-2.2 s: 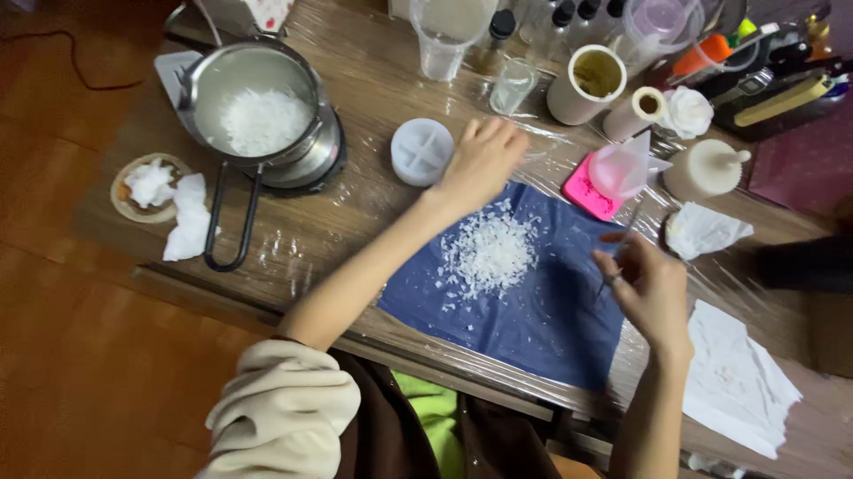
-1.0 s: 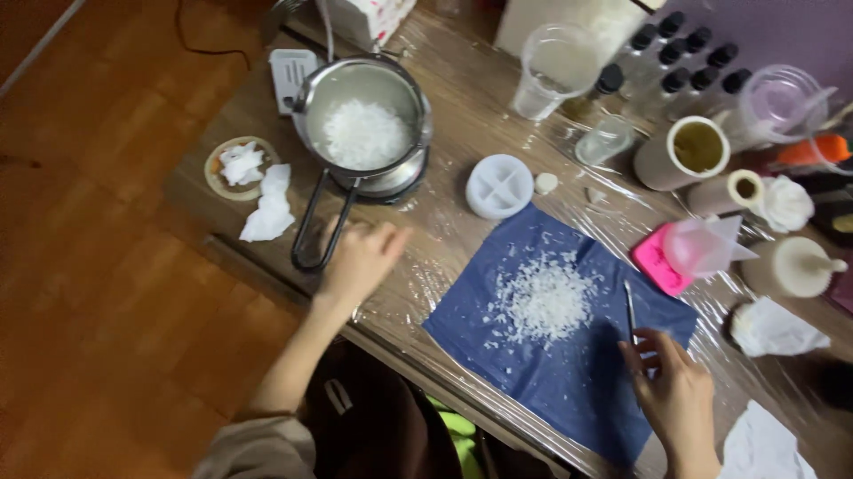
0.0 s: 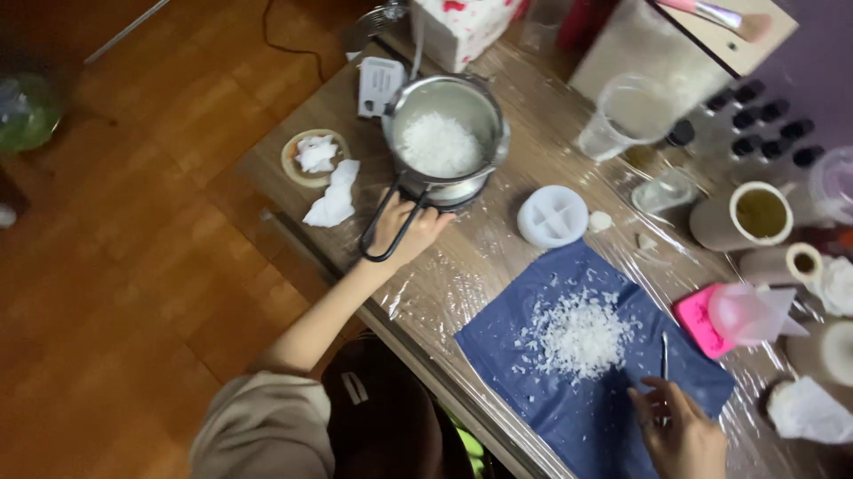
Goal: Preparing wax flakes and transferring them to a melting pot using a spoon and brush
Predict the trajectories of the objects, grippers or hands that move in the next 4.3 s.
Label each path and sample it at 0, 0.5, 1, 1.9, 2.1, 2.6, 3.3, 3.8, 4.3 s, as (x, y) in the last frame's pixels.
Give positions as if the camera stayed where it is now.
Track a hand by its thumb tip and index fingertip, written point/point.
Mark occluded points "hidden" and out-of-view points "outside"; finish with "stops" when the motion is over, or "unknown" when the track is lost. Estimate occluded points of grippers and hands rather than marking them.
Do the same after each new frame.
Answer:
pile of white wax flakes: (581, 334) (581, 334) (581, 334) (581, 334) (585, 346) (612, 348) (629, 346) stops
left hand: (456, 213)/(428, 226) (455, 209)/(428, 228) (448, 217)/(424, 236) (623, 325)/(633, 261) (611, 355)/(617, 285) (605, 353)/(629, 298) (616, 362)/(630, 305) (623, 353)/(622, 306) (612, 279)/(616, 275)
right hand: (634, 395)/(642, 383) (655, 382)/(665, 377) (625, 387)/(640, 368) (618, 304)/(640, 274) (593, 316)/(609, 285) (611, 322)/(629, 287) (638, 290)/(638, 270) (636, 290)/(643, 285) (656, 303)/(663, 296)

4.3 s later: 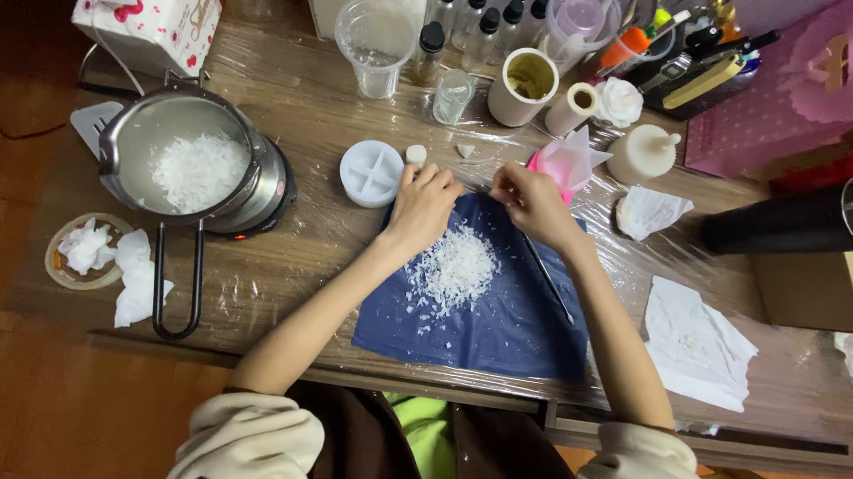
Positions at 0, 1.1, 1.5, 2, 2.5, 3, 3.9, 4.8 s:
left hand: (457, 199)/(458, 194) (444, 176)/(447, 180) (454, 217)/(450, 215) (449, 315)/(456, 249) (432, 305)/(445, 292) (414, 322)/(421, 261) (444, 291)/(452, 254) (446, 272)/(460, 263)
right hand: (497, 200)/(497, 191) (496, 197)/(493, 188) (493, 275)/(490, 245) (469, 298)/(462, 242) (447, 320)/(442, 304) (460, 314)/(472, 254) (454, 298)/(460, 248) (493, 271)/(487, 267)

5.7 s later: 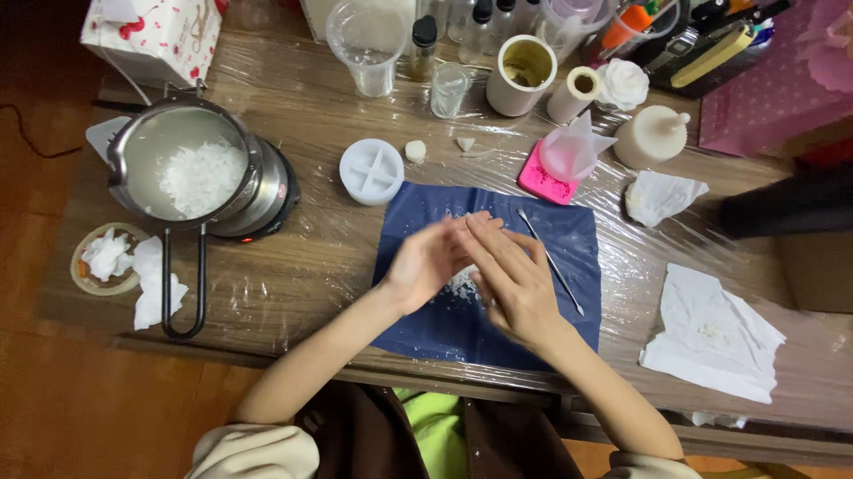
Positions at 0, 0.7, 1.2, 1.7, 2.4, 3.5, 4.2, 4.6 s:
left hand: (455, 218)/(489, 210) (421, 229)/(464, 236) (427, 212)/(484, 215) (402, 217)/(457, 209) (392, 214)/(465, 223) (466, 277)/(476, 264) (474, 305)/(484, 293) (433, 357)/(434, 358)
right hand: (472, 273)/(459, 236) (438, 262)/(418, 215) (388, 329)/(373, 258) (467, 209)/(444, 185) (440, 280)/(400, 231) (469, 206)/(472, 228) (468, 267)/(478, 263) (468, 362)/(478, 362)

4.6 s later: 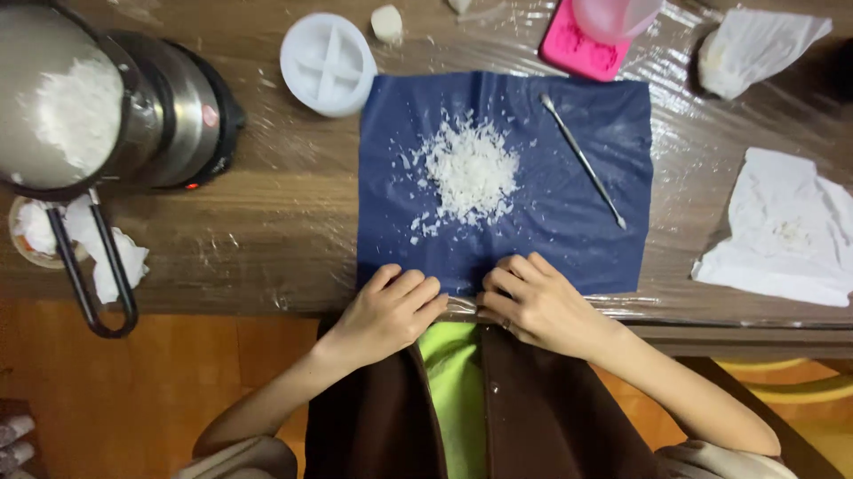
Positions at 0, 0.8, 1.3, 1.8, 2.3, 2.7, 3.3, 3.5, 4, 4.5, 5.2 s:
pile of white wax flakes: (468, 169) (468, 169) (468, 169) (469, 173) (468, 168) (474, 161) (491, 154) (485, 155) (481, 179) (482, 194) (463, 181)
left hand: (439, 303)/(441, 300) (445, 279)/(436, 281) (446, 216)/(445, 178) (451, 204)/(459, 146) (452, 179)/(456, 142) (456, 168)/(464, 134) (475, 154)/(484, 140) (472, 156)/(479, 134) (451, 142)/(462, 132) (464, 168)/(488, 157) (423, 171)/(430, 165)
right hand: (481, 304)/(493, 303) (497, 271)/(504, 275) (498, 219)/(519, 164) (469, 209)/(472, 138) (477, 195)/(473, 142) (474, 187)/(478, 143) (494, 174)/(500, 146) (483, 177)/(490, 144) (496, 154)/(491, 148) (510, 175)/(497, 178) (456, 180)/(466, 172)

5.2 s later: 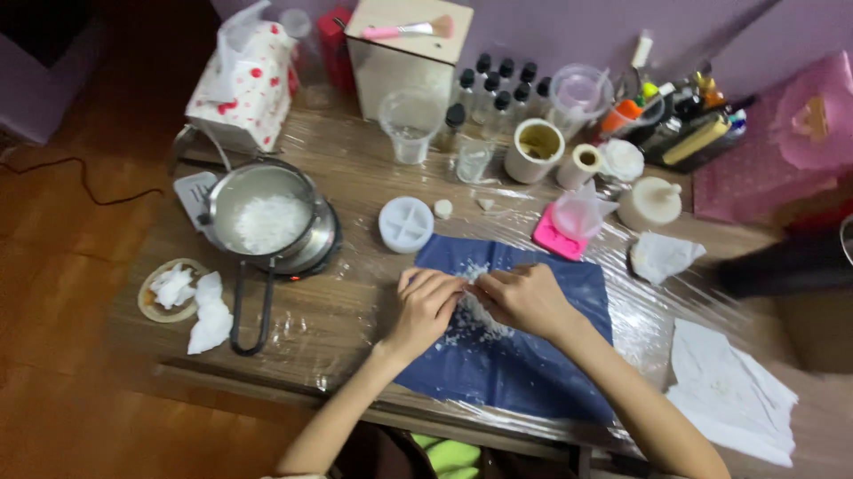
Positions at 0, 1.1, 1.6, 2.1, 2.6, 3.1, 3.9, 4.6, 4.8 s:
pink-handled makeup brush: (407, 29) (407, 29) (407, 29) (407, 29) (407, 29) (407, 29) (479, 185) (514, 268) (506, 307)
left hand: (460, 289)/(466, 285) (227, 320)/(302, 314) (476, 336)/(488, 321) (453, 288)/(473, 237) (424, 259)/(475, 237) (483, 305)/(491, 273) (390, 258)/(464, 238) (444, 269)/(482, 259) (496, 317)/(496, 265)
right hand: (480, 297)/(487, 294) (491, 271)/(498, 267) (423, 376)/(410, 334) (457, 334)/(452, 291) (509, 227)/(470, 232) (457, 81)/(452, 82) (441, 213)/(460, 221) (513, 260)/(517, 266) (467, 314)/(479, 321)

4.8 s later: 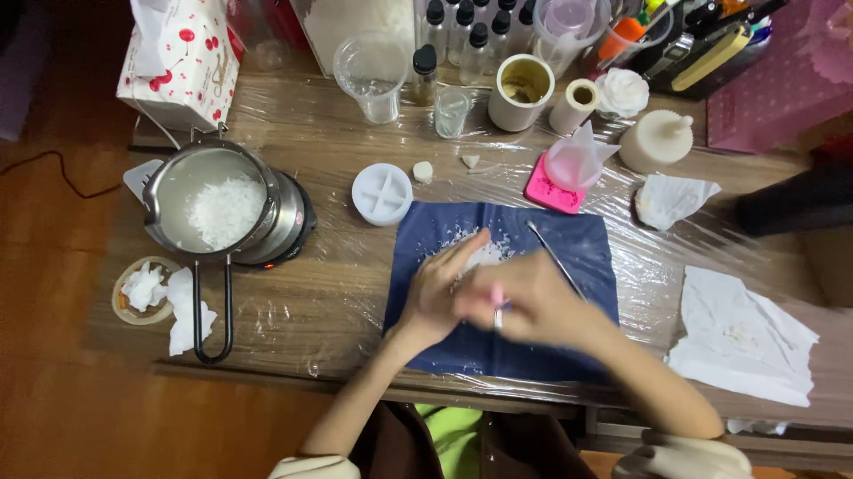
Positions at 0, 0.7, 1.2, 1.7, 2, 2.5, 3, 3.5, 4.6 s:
pink-handled makeup brush: (493, 293) (495, 285) (519, 246) (487, 281) (509, 254) (470, 310) (449, 305) (521, 171) (484, 218)
left hand: (490, 291)/(487, 234) (481, 297)/(490, 251) (475, 303)/(480, 259) (491, 323)/(499, 286) (490, 337)/(508, 301) (460, 319)/(468, 312) (439, 301)/(428, 301) (435, 294)/(426, 259) (489, 168)/(489, 167)
right hand: (450, 303)/(465, 308) (465, 296)/(466, 302) (520, 239)/(522, 241) (456, 296)/(462, 296) (482, 257)/(487, 261) (458, 313)/(447, 311) (434, 321)/(424, 278) (519, 179)/(519, 168) (480, 227)/(492, 227)

